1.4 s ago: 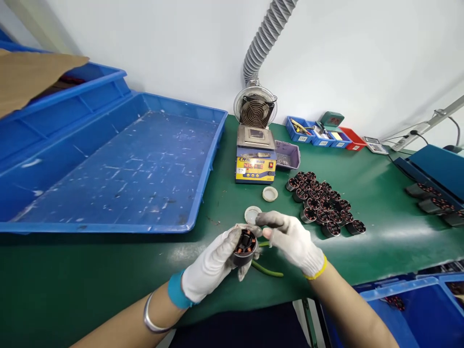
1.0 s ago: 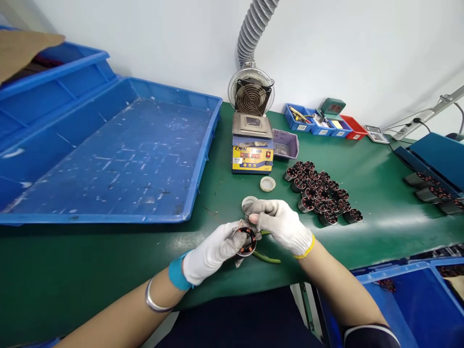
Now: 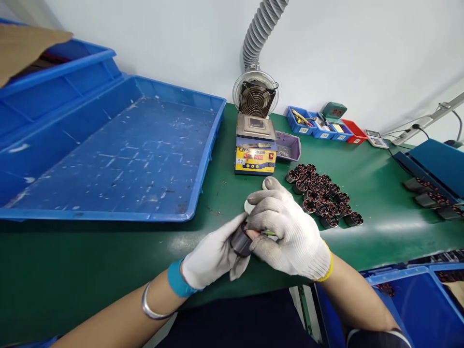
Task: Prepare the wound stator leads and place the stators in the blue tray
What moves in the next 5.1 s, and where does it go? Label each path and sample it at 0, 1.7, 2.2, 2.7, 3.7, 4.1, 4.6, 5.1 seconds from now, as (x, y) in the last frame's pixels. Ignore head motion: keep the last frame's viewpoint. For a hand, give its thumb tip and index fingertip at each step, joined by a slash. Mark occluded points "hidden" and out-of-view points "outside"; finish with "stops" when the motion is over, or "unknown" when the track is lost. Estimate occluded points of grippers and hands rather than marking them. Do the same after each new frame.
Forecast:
black copper-wound stator: (242, 241) hidden (226, 228) (226, 247) (261, 236) (269, 208) (270, 205) (275, 205)
right hand: (254, 231)/(251, 238) (251, 233)/(246, 223) (246, 223)/(244, 225) (242, 231)/(239, 236) (257, 257)/(251, 220) (267, 214)/(266, 200) (264, 209)/(265, 201) (269, 212)/(273, 194)

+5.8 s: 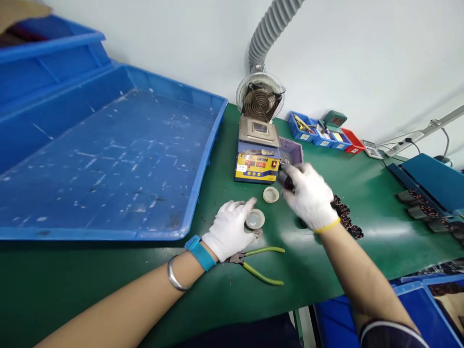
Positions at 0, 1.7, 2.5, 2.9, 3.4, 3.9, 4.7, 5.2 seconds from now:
black copper-wound stator: (287, 179) (266, 205) (180, 194) (145, 190) stops
black copper-wound stator: (314, 222) (314, 222) (316, 221) (280, 248) (245, 267) (221, 301) (243, 261) (232, 243)
left hand: (257, 228)/(254, 200) (263, 224)/(242, 197) unknown
right hand: (284, 186)/(282, 168) (259, 216)/(272, 190) (310, 230)/(312, 209) (285, 256)/(288, 227) (259, 244)/(252, 246) (246, 272)/(229, 281) (259, 234)/(260, 244) (250, 266)/(247, 257)

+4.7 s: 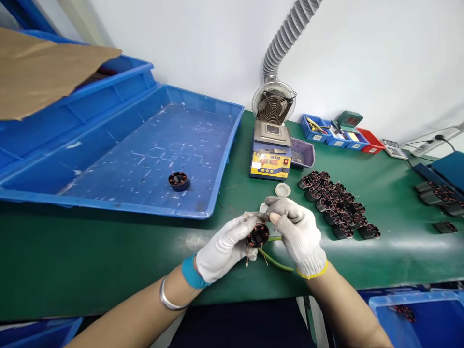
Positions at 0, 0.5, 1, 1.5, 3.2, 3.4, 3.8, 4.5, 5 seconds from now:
black copper-wound stator: (257, 234) (249, 220) (260, 248) (271, 240) (263, 222) (258, 217) (286, 214) (289, 214) (282, 213)
left hand: (255, 219)/(266, 220) (245, 205)/(255, 209) (248, 199)/(266, 202) (257, 229)/(256, 226) (261, 227)/(247, 209) (262, 220)/(245, 199) (272, 243)/(267, 213) (272, 222)/(261, 193) (268, 218)/(274, 191)
right hand: (272, 214)/(272, 222) (263, 243)/(261, 232) (247, 244)/(248, 235) (262, 233)/(264, 236) (289, 211)/(291, 220) (293, 225)/(290, 221) (276, 226)/(282, 205) (292, 222)/(289, 207) (281, 219)/(284, 208)

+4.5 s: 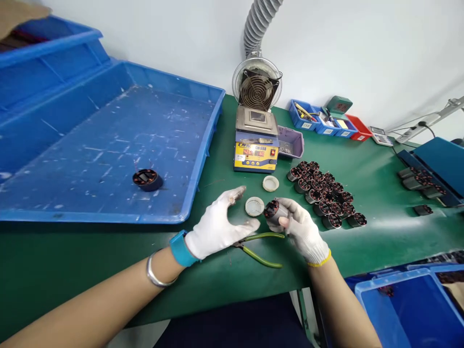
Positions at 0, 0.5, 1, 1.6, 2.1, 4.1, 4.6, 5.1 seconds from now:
black copper-wound stator: (275, 213) (276, 211) (282, 207) (285, 184) (268, 105) hidden (124, 190) (124, 190)
black copper-wound stator: (323, 209) (323, 209) hidden hidden hidden (329, 206) (251, 239) (240, 226)
left hand: (258, 221)/(246, 189) (255, 214)/(260, 185) (253, 215)/(262, 182) (262, 217)/(259, 188) (251, 192)/(241, 177) unknown
right hand: (279, 219)/(277, 202) (269, 216)/(272, 202) (272, 212)/(279, 195) (279, 191)/(280, 172) (266, 116)/(263, 98) (321, 215)/(322, 196) (255, 251)/(261, 208) (248, 223)/(243, 226)

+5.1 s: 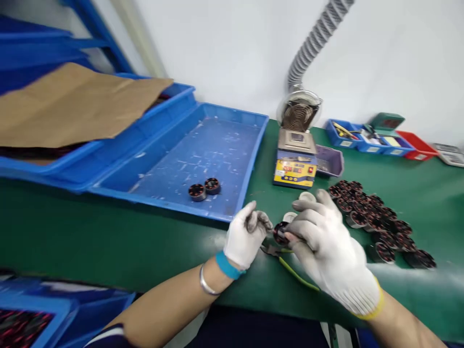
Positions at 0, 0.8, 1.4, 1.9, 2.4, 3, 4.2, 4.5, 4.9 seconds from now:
black copper-wound stator: (282, 233) (282, 255) (277, 232) (275, 253) (276, 253) (276, 233) (284, 243) (281, 254) (283, 235)
left hand: (269, 209)/(268, 223) (282, 225)/(294, 245) (275, 212)/(282, 222) (273, 208)/(275, 230) (278, 214)/(286, 243) (288, 226)/(282, 218) (281, 217)/(290, 236) (275, 209)/(283, 226) (296, 247)/(282, 216)
right hand: (290, 231)/(286, 233) (293, 238)/(291, 243) (277, 246)/(278, 233) (287, 233)/(283, 236) (289, 243)/(285, 238) (311, 218)/(305, 219) (294, 236)/(291, 240) (294, 239)/(290, 242) (326, 220)/(321, 230)

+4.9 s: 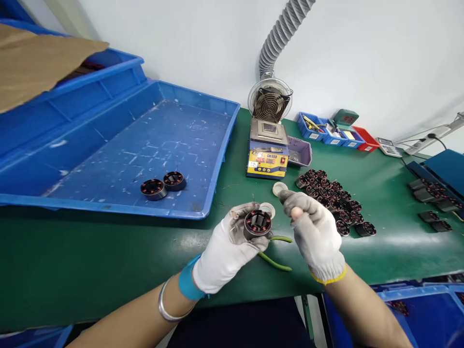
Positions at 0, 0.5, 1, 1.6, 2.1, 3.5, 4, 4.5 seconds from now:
black copper-wound stator: (257, 225) (264, 233) (284, 231) (285, 217) (281, 215) (280, 108) (285, 127) (291, 154)
left hand: (270, 235)/(256, 207) (261, 232)/(263, 218) (259, 225)/(261, 220) (268, 215)/(271, 189) (267, 217)/(271, 187) (267, 202)/(259, 184) (267, 204)/(260, 185) (273, 201)/(258, 176)
right hand: (297, 206)/(293, 216) (256, 251)/(260, 216) (280, 245)/(278, 214) (281, 224)/(283, 206) (277, 220)/(280, 207) (278, 118)/(278, 112) unknown

